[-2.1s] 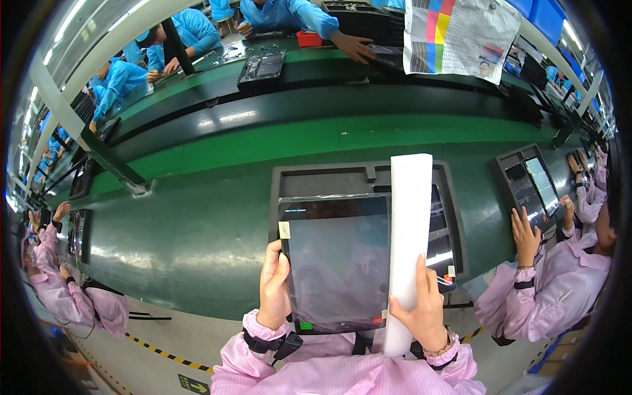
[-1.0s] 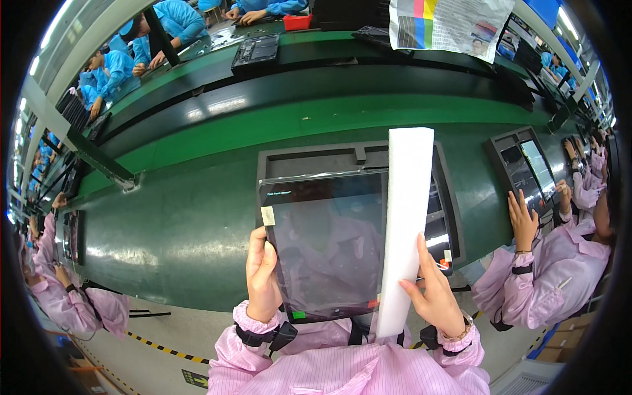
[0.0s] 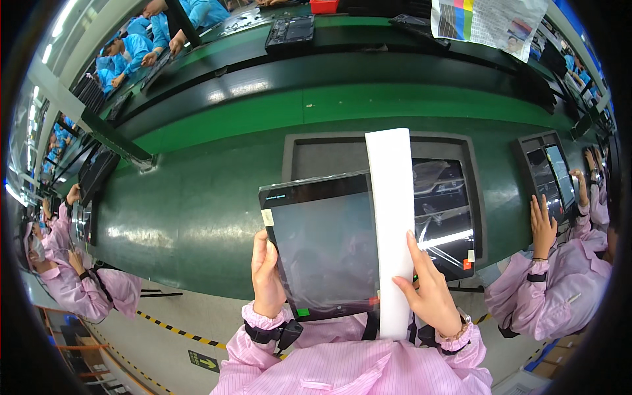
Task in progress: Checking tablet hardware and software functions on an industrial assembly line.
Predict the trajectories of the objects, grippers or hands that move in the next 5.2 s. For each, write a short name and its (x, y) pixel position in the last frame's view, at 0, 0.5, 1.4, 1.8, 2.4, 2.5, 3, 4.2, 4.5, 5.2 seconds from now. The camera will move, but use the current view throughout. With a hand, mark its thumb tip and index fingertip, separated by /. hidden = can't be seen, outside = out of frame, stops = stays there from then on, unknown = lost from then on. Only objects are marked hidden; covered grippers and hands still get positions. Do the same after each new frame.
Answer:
black tablet with protective film: (324, 246) (331, 243) (338, 243) (337, 242) (330, 234) (330, 234) (340, 232) (330, 224) (331, 217) (339, 209)
long white foam strip: (395, 232) (408, 228) (403, 234) (400, 231) (424, 215) (427, 215) (431, 218) (516, 223) (507, 223) (464, 215)
left hand: (272, 247)/(275, 232) (276, 242)/(281, 225) (285, 227)/(295, 219) (284, 227)/(294, 217) (265, 242)/(269, 222) (264, 243)/(268, 223) (272, 239)/(276, 219) (271, 214)/(279, 201) (278, 196)/(288, 186) (298, 179)/(308, 175)
right hand: (398, 284)/(412, 235) (407, 280)/(426, 234) (411, 271)/(422, 225) (411, 268)/(421, 223) (416, 282)/(438, 243) (416, 283)/(440, 244) (418, 282)/(443, 242) (510, 251)/(531, 229) (502, 252)/(520, 228) (470, 244)/(482, 218)

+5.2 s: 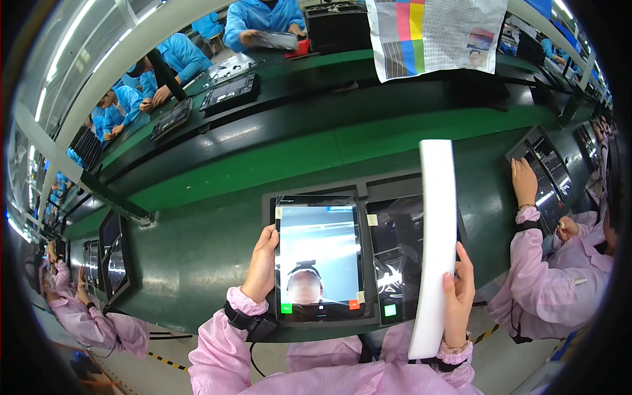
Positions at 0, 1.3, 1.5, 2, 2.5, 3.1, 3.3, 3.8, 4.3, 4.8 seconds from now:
long white foam strip: (438, 249) (375, 240) (488, 219) (447, 238) (368, 247) stops
left hand: (276, 234)/(286, 228) (242, 271)/(237, 246) (229, 283)/(224, 266) (246, 289)/(244, 274) (256, 293)/(252, 275) (262, 296)/(259, 278) (264, 297)/(262, 281) (265, 299)/(264, 284) (272, 302)/(263, 285) (268, 307)/(262, 292)
right hand: (447, 277)/(459, 248) (390, 273)/(397, 242) (493, 243)/(506, 218) (464, 253)/(471, 229) (385, 274)/(383, 243) (385, 272)/(380, 244) (379, 273)/(379, 243) (361, 284)/(378, 242) (367, 279)/(379, 242) (369, 285)/(377, 248)

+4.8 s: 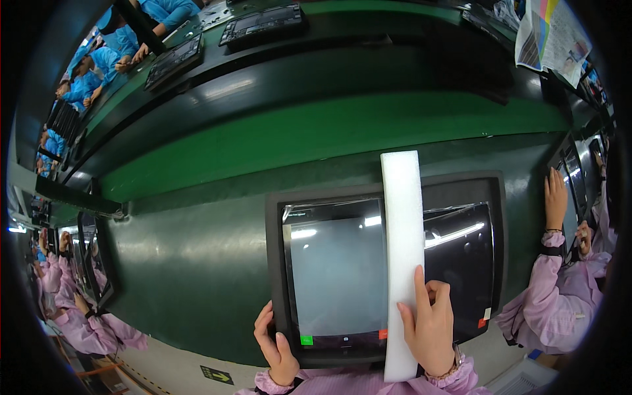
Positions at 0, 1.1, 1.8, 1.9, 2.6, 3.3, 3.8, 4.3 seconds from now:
long white foam strip: (405, 264) (407, 261) (403, 279) (403, 279) (400, 267) (507, 260) (477, 250) (475, 245)
left hand: (280, 336)/(270, 315) (282, 335)/(273, 315) (282, 329)/(275, 309) (282, 329)/(275, 308) (295, 328)/(272, 302) (293, 328)/(272, 303) (293, 328)/(274, 302) (304, 328)/(286, 303)
right hand: (405, 311)/(422, 273) (392, 316)/(422, 268) (395, 326)/(426, 287) (394, 327)/(426, 287) (395, 313)/(426, 272) (508, 293)/(527, 264) (456, 293)/(468, 255) (406, 233)/(404, 212)

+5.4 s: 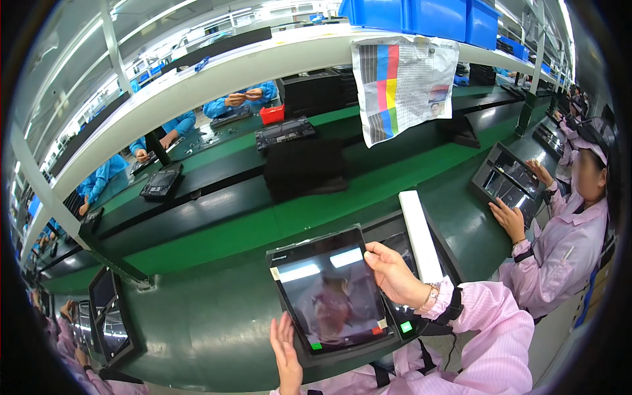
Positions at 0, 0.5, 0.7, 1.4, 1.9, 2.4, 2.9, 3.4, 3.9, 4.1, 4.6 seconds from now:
black tablet with protective film: (331, 293) (347, 303) (357, 307) (315, 298) (291, 299) (292, 301) (290, 311) (255, 314) stops
long white foam strip: (425, 257) (425, 257) (425, 257) (425, 257) (418, 264) (414, 261) (351, 262) (302, 260) (292, 256) stops
left hand: (290, 343)/(276, 322) (295, 342)/(320, 333) (306, 343)/(331, 336) (295, 351)/(303, 330) (275, 353)/(278, 332) (277, 354)/(275, 333) (274, 369)/(275, 346) (263, 385)/(248, 352) (269, 385)/(246, 354) (273, 386)/(245, 356) (280, 383)/(255, 358)
right hand: (366, 257)/(356, 253) (403, 261)/(394, 257) (416, 262)/(402, 258) (429, 275)/(446, 243) (428, 270)/(434, 256) (416, 284)/(425, 260) (379, 294)/(364, 280) (335, 293)/(322, 278) (321, 289)/(311, 272) (319, 290)/(311, 273) (316, 290)/(311, 274)

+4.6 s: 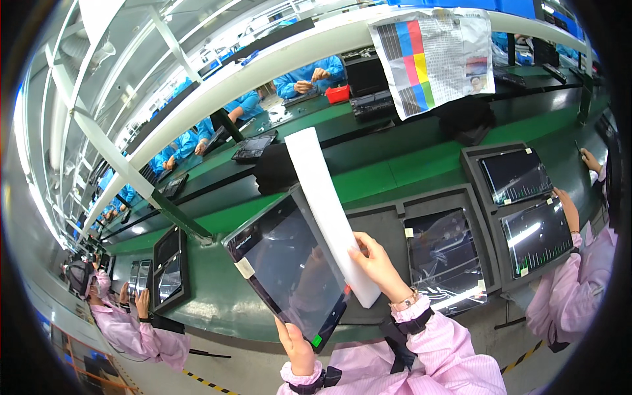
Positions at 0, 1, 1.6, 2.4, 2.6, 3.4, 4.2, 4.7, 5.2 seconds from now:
black tablet with protective film: (290, 267) (288, 271) (294, 273) (309, 257) (295, 261) (297, 261) (292, 237) (297, 233) (297, 234)
long white foam strip: (330, 219) (335, 219) (351, 218) (361, 205) (351, 206) (349, 203) (337, 204) stops
left hand: (288, 328)/(278, 304) (271, 333)/(268, 306) (265, 330)/(275, 305) (306, 304)/(309, 282) (340, 291)/(344, 269) (317, 312)/(312, 289) (383, 230)/(394, 228) (388, 230)/(400, 223) (392, 242)/(402, 229)
right hand: (349, 254)/(349, 239) (358, 260)/(359, 245) (373, 273)/(381, 257) (372, 250)/(379, 235) (365, 250)/(372, 233) (366, 250)/(372, 233) (358, 240)/(361, 225) stops

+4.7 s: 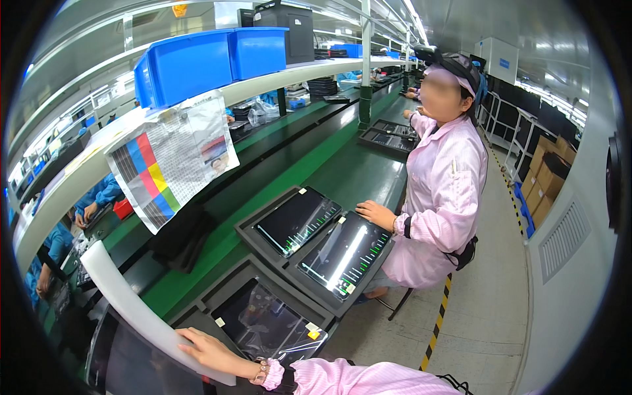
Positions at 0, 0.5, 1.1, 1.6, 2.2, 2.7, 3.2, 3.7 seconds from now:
black tablet with protective film: (138, 361) (137, 362) (157, 378) outside (149, 383) (170, 375) (164, 385) (161, 390)
long white foam strip: (145, 324) (145, 324) (151, 318) (135, 340) (153, 315) (193, 317) (196, 354) (191, 356)
left hand: (202, 328)/(211, 316) (211, 336)/(216, 320) outside outside outside outside outside outside
right hand: (181, 349)/(178, 334) (183, 349)/(178, 334) (191, 347)/(187, 334) (209, 372)/(194, 369) (201, 355)/(193, 353) (258, 354)/(249, 354) (249, 372)/(241, 377) (250, 377)/(241, 383)

